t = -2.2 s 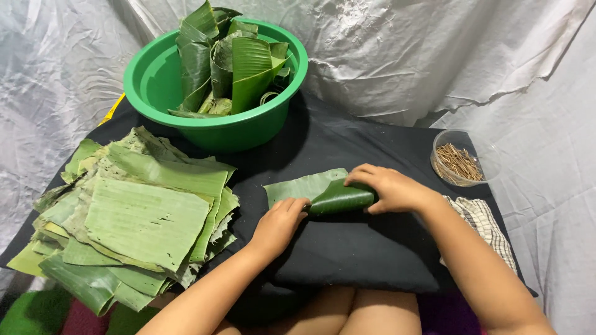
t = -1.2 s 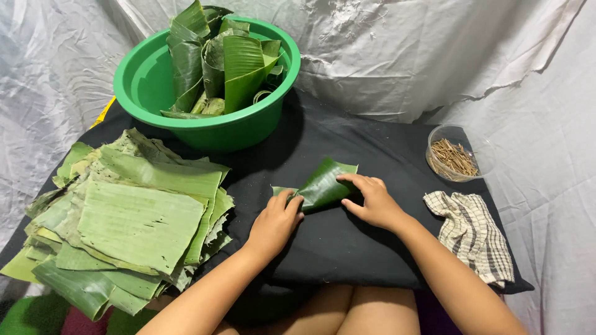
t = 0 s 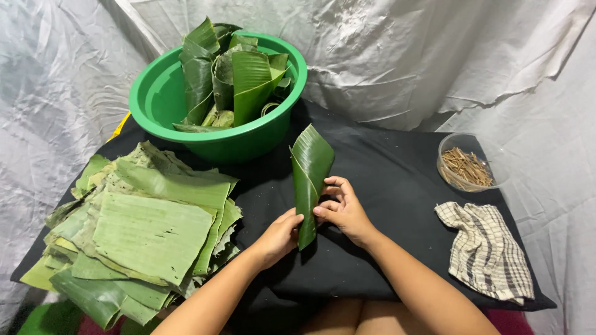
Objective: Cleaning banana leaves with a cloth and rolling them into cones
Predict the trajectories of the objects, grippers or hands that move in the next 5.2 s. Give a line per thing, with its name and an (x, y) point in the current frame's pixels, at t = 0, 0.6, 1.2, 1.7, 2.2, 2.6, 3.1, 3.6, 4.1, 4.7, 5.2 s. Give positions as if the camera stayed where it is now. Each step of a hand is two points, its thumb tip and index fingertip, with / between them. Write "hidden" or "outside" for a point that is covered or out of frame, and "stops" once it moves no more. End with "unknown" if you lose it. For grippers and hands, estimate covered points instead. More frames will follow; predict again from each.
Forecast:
dark green banana leaf (cone): (310, 177) (321, 190) (326, 203) (315, 173) (323, 158) (305, 173) (282, 200) (289, 213) (290, 197) (285, 216) (319, 256)
left hand: (303, 216)/(310, 206) (313, 227)/(315, 231) (306, 229)/(298, 203) (322, 224)/(303, 203) (321, 225)/(317, 199) (312, 218)/(277, 164) (295, 220)/(278, 204) (289, 229)/(282, 211) (296, 214)/(275, 188) (314, 225)/(313, 200) (333, 228)/(337, 226)
right hand: (314, 210)/(326, 180) (330, 201)/(345, 168) (342, 184)/(344, 177) (308, 229)/(318, 212) (323, 209)/(327, 206) (325, 216)/(330, 213) (325, 210)/(323, 207) (326, 206)/(324, 205) (329, 199)/(331, 197) (324, 219)/(324, 200) (343, 218)/(338, 207)

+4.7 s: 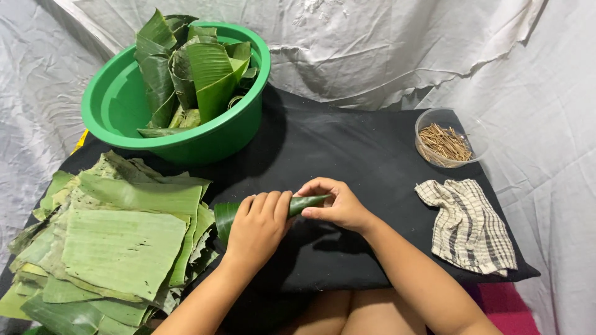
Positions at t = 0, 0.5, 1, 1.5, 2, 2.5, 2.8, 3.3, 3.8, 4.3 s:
dark green banana leaf (cone): (261, 212) (296, 250) (317, 267) (321, 252) (375, 204) (414, 189) (412, 188) (325, 211) (283, 240) (287, 238)
small wooden pin: hidden hidden hidden hidden hidden hidden (443, 134) (374, 141) (292, 179) (294, 179)
left hand: (293, 218)/(288, 192) (307, 220)/(313, 217) (314, 212)/(339, 220) (309, 205)/(330, 210) (373, 155)/(387, 166) (405, 142)/(417, 149) (402, 141)/(414, 147) (329, 156)/(344, 172) (266, 194)/(284, 191) (268, 193)/(286, 188)
right hand: (301, 211)/(299, 191) (316, 209)/(311, 198) (342, 193)/(329, 177) (436, 143)/(427, 140) (426, 140)/(429, 138) (432, 139)/(431, 132) (443, 133)/(442, 130) (389, 130)/(388, 134) (300, 173)/(304, 174) (301, 175)/(307, 175)

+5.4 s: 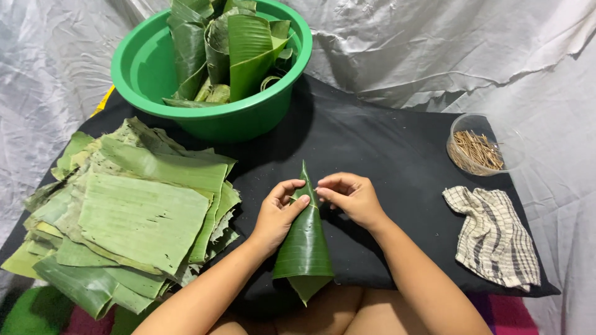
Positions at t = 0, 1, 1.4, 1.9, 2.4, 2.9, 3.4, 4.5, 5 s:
dark green banana leaf (cone): (304, 242) (308, 240) (306, 243) (307, 242) (307, 246) (307, 243) (308, 245) (301, 230) (293, 220)
small wooden pin: (315, 190) (315, 185) (314, 189) (314, 188) (311, 194) (315, 189) (311, 192) (291, 180) hidden
left hand: (307, 197)/(302, 183) (304, 194)/(300, 179) (309, 195)/(304, 179) (308, 195)/(304, 178) (309, 199)/(305, 181) (309, 198)/(304, 178) (311, 200)/(306, 181) (294, 194)/(289, 173) (258, 173)/(273, 162)
right hand: (320, 192)/(318, 181) (326, 188)/(321, 182) (324, 190)/(319, 188) (325, 188)/(320, 187) (320, 193)/(316, 192) (324, 190)/(320, 188) (316, 194)/(313, 194) (320, 198)/(310, 187) (323, 249)/(295, 197)

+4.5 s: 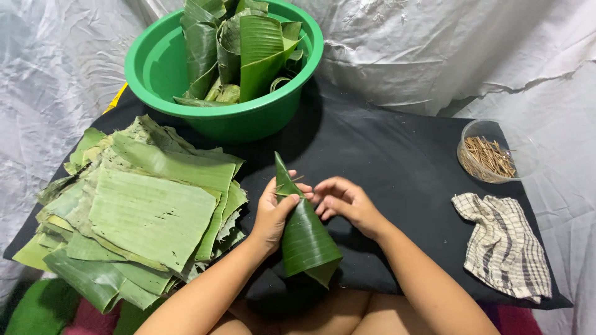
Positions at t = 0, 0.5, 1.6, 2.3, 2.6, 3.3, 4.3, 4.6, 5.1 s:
dark green banana leaf (cone): (305, 231) (297, 220) (315, 198) (318, 207) (314, 195) (310, 195) (415, 255) (442, 276) (381, 220)
small wooden pin: (296, 180) hidden (300, 152) (279, 166) (298, 151) hidden hidden hidden hidden
left hand: (299, 194)/(294, 173) (264, 172)/(279, 161) (303, 193)/(291, 187) (312, 199)/(295, 171) (300, 190)/(295, 175) (293, 184)/(296, 166) (440, 262)/(386, 214) (442, 248)/(425, 229) (392, 239)/(353, 204)
right hand: (325, 199)/(315, 187) (327, 250)/(300, 197) (333, 201)/(322, 178) (339, 196)/(326, 171) (325, 207)/(325, 173) (342, 196)/(322, 173) (430, 299)/(444, 253) outside/(491, 285) (388, 281)/(399, 237)

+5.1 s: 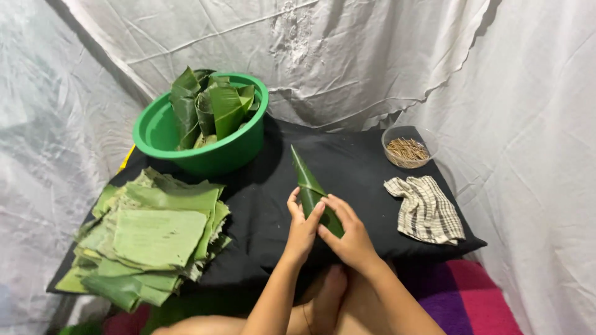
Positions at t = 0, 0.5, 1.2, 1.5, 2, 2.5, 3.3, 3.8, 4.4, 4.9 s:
dark green banana leaf (cone): (315, 195) (306, 208) (289, 201) (293, 206) (298, 197) (230, 118) stops
flat green banana leaf sheet: (181, 199) (181, 199) (181, 199) (181, 199) (181, 199) (181, 199) (181, 199) (181, 199) (186, 200) (195, 193)
left hand: (321, 204)/(298, 191) (288, 200)/(288, 191) (287, 209)/(276, 198) (280, 206)/(281, 195) (291, 206)/(285, 189) (210, 118)/(204, 112) (151, 198)/(154, 189) (149, 238)/(109, 226) (159, 230)/(154, 217) (207, 249)/(199, 218)
right hand: (318, 227)/(322, 200) (318, 204)/(310, 191) (306, 206)/(299, 198) (303, 208)/(301, 192) (314, 204)/(314, 185) (246, 103)/(239, 93) (254, 159)/(250, 158) (199, 215)/(202, 200) (214, 212)/(205, 201) (221, 209)/(215, 179)

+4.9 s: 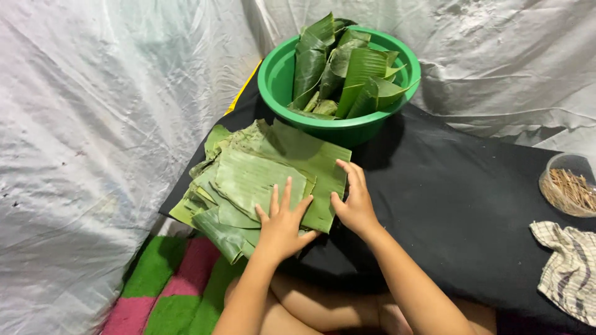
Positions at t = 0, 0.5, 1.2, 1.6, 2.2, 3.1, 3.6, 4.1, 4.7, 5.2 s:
flat green banana leaf sheet: (307, 167) (381, 197) (438, 241) stops
checkered cloth: (568, 268) (568, 268) (566, 277) (419, 216) (441, 226) (428, 248) (448, 250) (436, 270) (408, 228) (437, 225)
left hand: (314, 236)/(310, 198) (340, 225)/(348, 219) (387, 246)/(389, 213) (387, 247)/(388, 214) (388, 245)/(386, 213) (390, 256)/(387, 210) (386, 265)/(387, 211) stops
right hand: (334, 196)/(338, 162) (429, 219)/(434, 181) (559, 262)/(550, 238) (439, 215)/(429, 189) (433, 210)/(434, 193) (425, 232)/(426, 212) (453, 224)/(466, 220) (420, 263)/(437, 236) (411, 217)/(410, 195) (427, 210)/(432, 190)

